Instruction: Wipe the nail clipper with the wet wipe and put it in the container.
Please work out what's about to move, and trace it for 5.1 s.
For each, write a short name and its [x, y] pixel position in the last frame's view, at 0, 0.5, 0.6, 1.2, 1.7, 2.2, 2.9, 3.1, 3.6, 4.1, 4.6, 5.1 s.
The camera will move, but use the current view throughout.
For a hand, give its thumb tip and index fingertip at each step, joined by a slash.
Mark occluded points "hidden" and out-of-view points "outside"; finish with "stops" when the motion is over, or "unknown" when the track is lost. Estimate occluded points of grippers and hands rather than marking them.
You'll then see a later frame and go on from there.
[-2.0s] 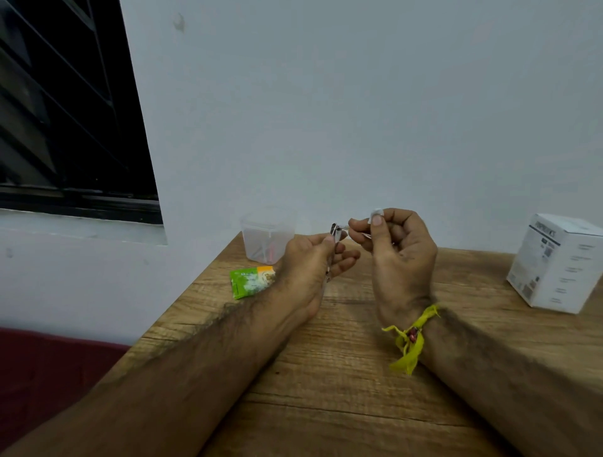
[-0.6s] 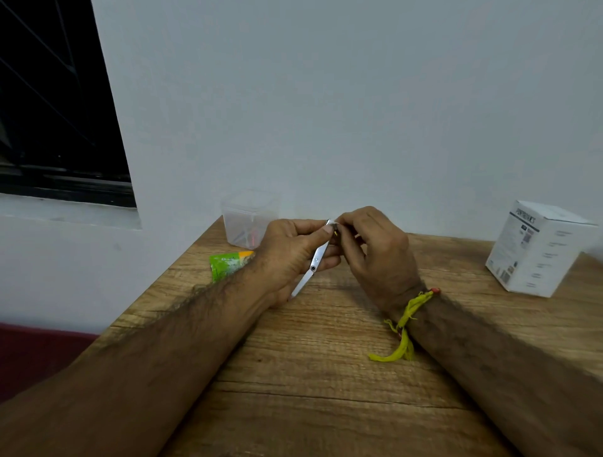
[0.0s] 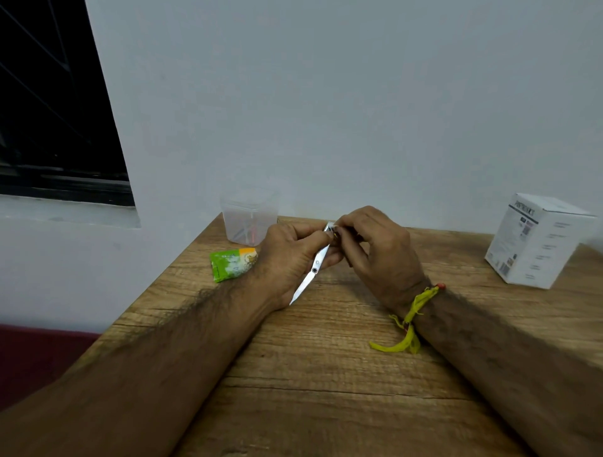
small white wipe swab on a stick: [332, 225] [336, 224] [335, 227] [336, 233] [338, 240] [341, 242] [342, 245] [341, 247] [343, 245] [345, 247] stops
left hand: [332, 239]/[343, 234] [329, 237]/[338, 231] [330, 237]/[339, 232] [330, 239]/[337, 239] [334, 240]/[339, 241] [334, 241]/[341, 243] [333, 241]/[340, 239] [333, 241]/[341, 240] [330, 242]/[340, 241] [328, 241]/[338, 240] [326, 237]/[333, 237] [322, 236]/[330, 236]
right hand: [345, 226]/[340, 226] [345, 230]/[343, 229] [344, 231]/[342, 232] [348, 236]/[345, 236] [349, 243]/[347, 239] [351, 243]/[350, 241] [351, 245]/[348, 243] [351, 245]/[349, 243] [352, 248]/[349, 246] [352, 250]/[347, 249] [350, 252]/[347, 250] [350, 256]/[347, 254]

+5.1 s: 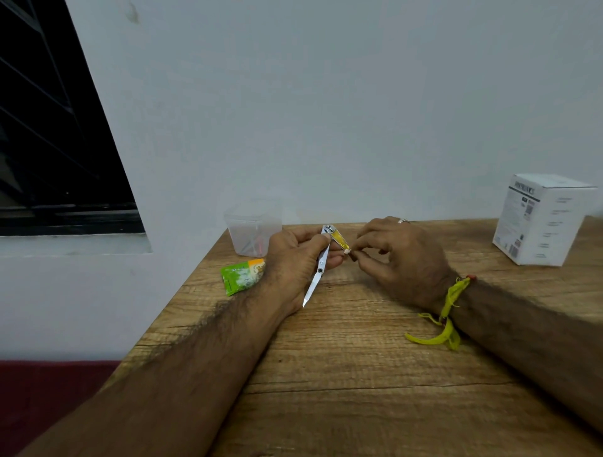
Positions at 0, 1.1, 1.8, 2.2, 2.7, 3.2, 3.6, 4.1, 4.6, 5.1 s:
silver nail clipper with yellow lever: [323, 256] [317, 251] [336, 255] [353, 245] [357, 249] [347, 262] [352, 264] [352, 269] stops
small white wipe swab on a stick: [348, 251] [350, 248] [361, 204] [392, 181] [351, 216] [373, 201] [365, 210] [359, 217] stops
left hand: [326, 239]/[334, 238] [321, 233]/[330, 234] [342, 248]/[348, 242] [350, 247]/[356, 235] [358, 251]/[367, 238] [355, 255]/[360, 242] [357, 258]/[362, 248] [362, 260]/[365, 249] [361, 258]/[368, 246] [362, 255]/[371, 244]
right hand: [356, 255]/[353, 254] [355, 247]/[354, 250] [360, 203]/[361, 207] [389, 180]/[387, 183] [352, 219]/[353, 221] [374, 206]/[374, 210] [372, 215]/[371, 216] [369, 215]/[367, 217] [374, 216]/[370, 217] [374, 219]/[371, 217]

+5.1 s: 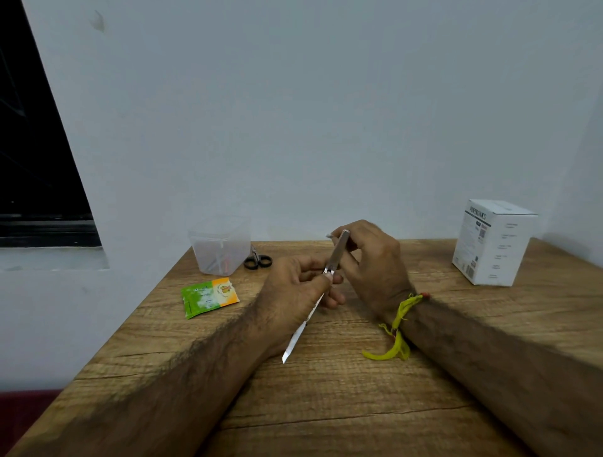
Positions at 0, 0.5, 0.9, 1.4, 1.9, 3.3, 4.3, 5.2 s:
silver nail clipper with yellow lever: [321, 293] [316, 289] [316, 292] [319, 290] [316, 289] [317, 280] [315, 278] [321, 275]
small white wipe swab on a stick: [330, 236] [329, 237] [329, 239] [327, 241] [322, 242] [323, 245] [322, 253] [318, 253]
left hand: [329, 276]/[337, 265] [322, 275]/[332, 265] [323, 274]/[330, 261] [329, 269]/[332, 253] [327, 270]/[329, 252] [325, 276]/[324, 250] [325, 273]/[323, 249] [316, 266]/[324, 259]
right hand: [341, 240]/[338, 238] [339, 240]/[337, 242] [335, 243]/[332, 244] [334, 244]/[334, 246] [331, 244]/[329, 248] [329, 247]/[325, 249] [334, 252]/[331, 252] [327, 254]/[322, 253]

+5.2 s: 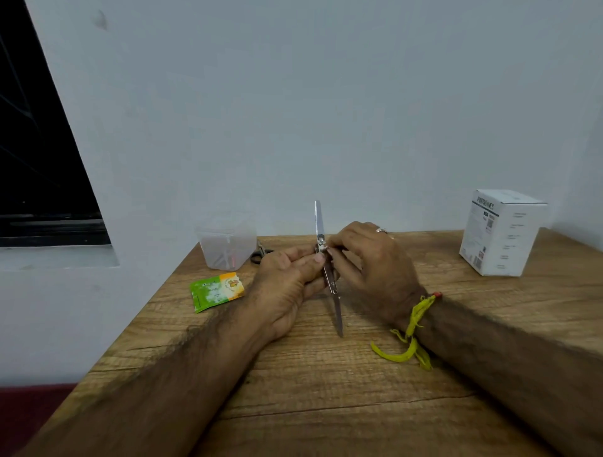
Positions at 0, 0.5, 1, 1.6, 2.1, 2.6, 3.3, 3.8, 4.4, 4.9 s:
silver nail clipper with yellow lever: [327, 268] [326, 265] [328, 267] [322, 268] [320, 266] [319, 263] [318, 257] [310, 254] [305, 252] [292, 244]
small white wipe swab on a stick: [323, 246] [323, 245] [326, 246] [319, 250] [318, 255] [319, 261] [319, 264] [316, 267] [314, 267] [318, 261]
left hand: [322, 260]/[330, 252] [321, 256]/[328, 247] [320, 254]/[327, 245] [315, 252]/[323, 246] [312, 249]/[318, 246] [312, 250]/[318, 246] [308, 246]/[314, 244] [300, 240]/[303, 237] [295, 240]/[288, 237] [298, 251]/[298, 226]
right hand: [332, 247]/[327, 246] [331, 245]/[329, 244] [333, 247]/[331, 246] [330, 253]/[326, 251] [326, 257]/[322, 255] [327, 260]/[323, 259] [328, 264]/[325, 264] [324, 266]/[320, 264] [323, 270]/[319, 270] [327, 265]/[321, 262]

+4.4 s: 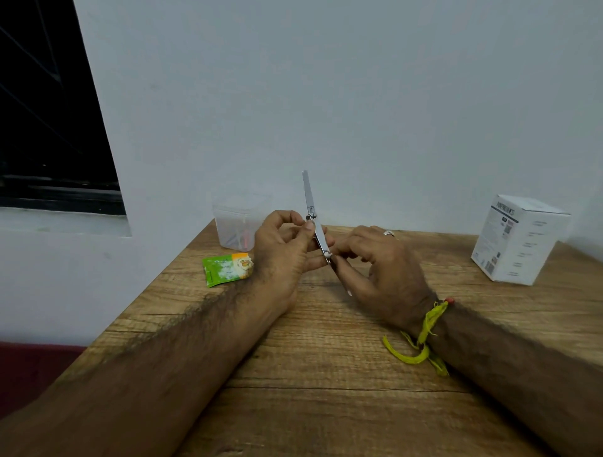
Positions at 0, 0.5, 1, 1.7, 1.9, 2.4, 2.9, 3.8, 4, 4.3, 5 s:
silver nail clipper with yellow lever: [320, 238] [308, 230] [315, 233] [311, 233] [312, 234] [309, 232] [302, 230] [317, 259] [329, 257] [341, 265] [353, 267]
small white wipe swab on a stick: [328, 254] [332, 249] [325, 262] [319, 266] [319, 267] [320, 274] [325, 283] [350, 231] [361, 223] [372, 219] [361, 223]
left hand: [311, 226]/[305, 222] [313, 238]/[315, 213] [320, 244]/[320, 214] [320, 245]/[318, 214] [318, 245]/[317, 214] [314, 245]/[311, 215] [307, 244]/[305, 214] [326, 224]/[327, 227] [332, 231]/[347, 235] [344, 236]/[360, 241] [359, 245]/[365, 238]
right hand: [336, 258]/[333, 257] [341, 253]/[336, 251] [333, 263]/[330, 261] [330, 267]/[326, 262] [330, 270]/[326, 266] [329, 275]/[328, 275] [332, 287]/[332, 286] [355, 236]/[358, 239] [368, 229]/[367, 230] [377, 222]/[375, 223] [369, 226]/[365, 226]

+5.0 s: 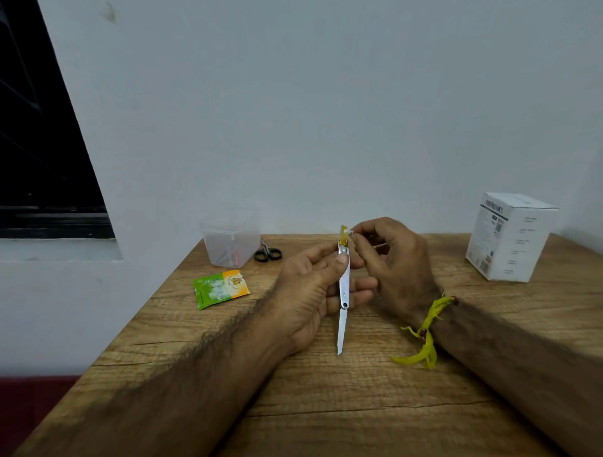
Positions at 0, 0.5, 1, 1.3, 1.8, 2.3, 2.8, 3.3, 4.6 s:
silver nail clipper with yellow lever: [344, 278] [333, 272] [330, 271] [333, 270] [329, 265] [330, 263] [328, 262] stops
small white wipe swab on a stick: [350, 232] [349, 229] [329, 248] [331, 247] [330, 249] [329, 250] [326, 255] [325, 261] [324, 278]
left hand: [349, 256]/[354, 247] [336, 250]/[346, 245] [329, 255]/[346, 246] [329, 257]/[336, 243] [326, 253]/[326, 234] [326, 250]/[327, 239] [320, 249]/[321, 241] stops
right hand: [358, 235]/[354, 235] [352, 238]/[350, 237] [338, 252]/[337, 251] [341, 249]/[338, 248] [339, 251]/[338, 249] [338, 251]/[336, 246] [334, 258]/[332, 254] [334, 263]/[331, 261] [333, 278]/[330, 276]

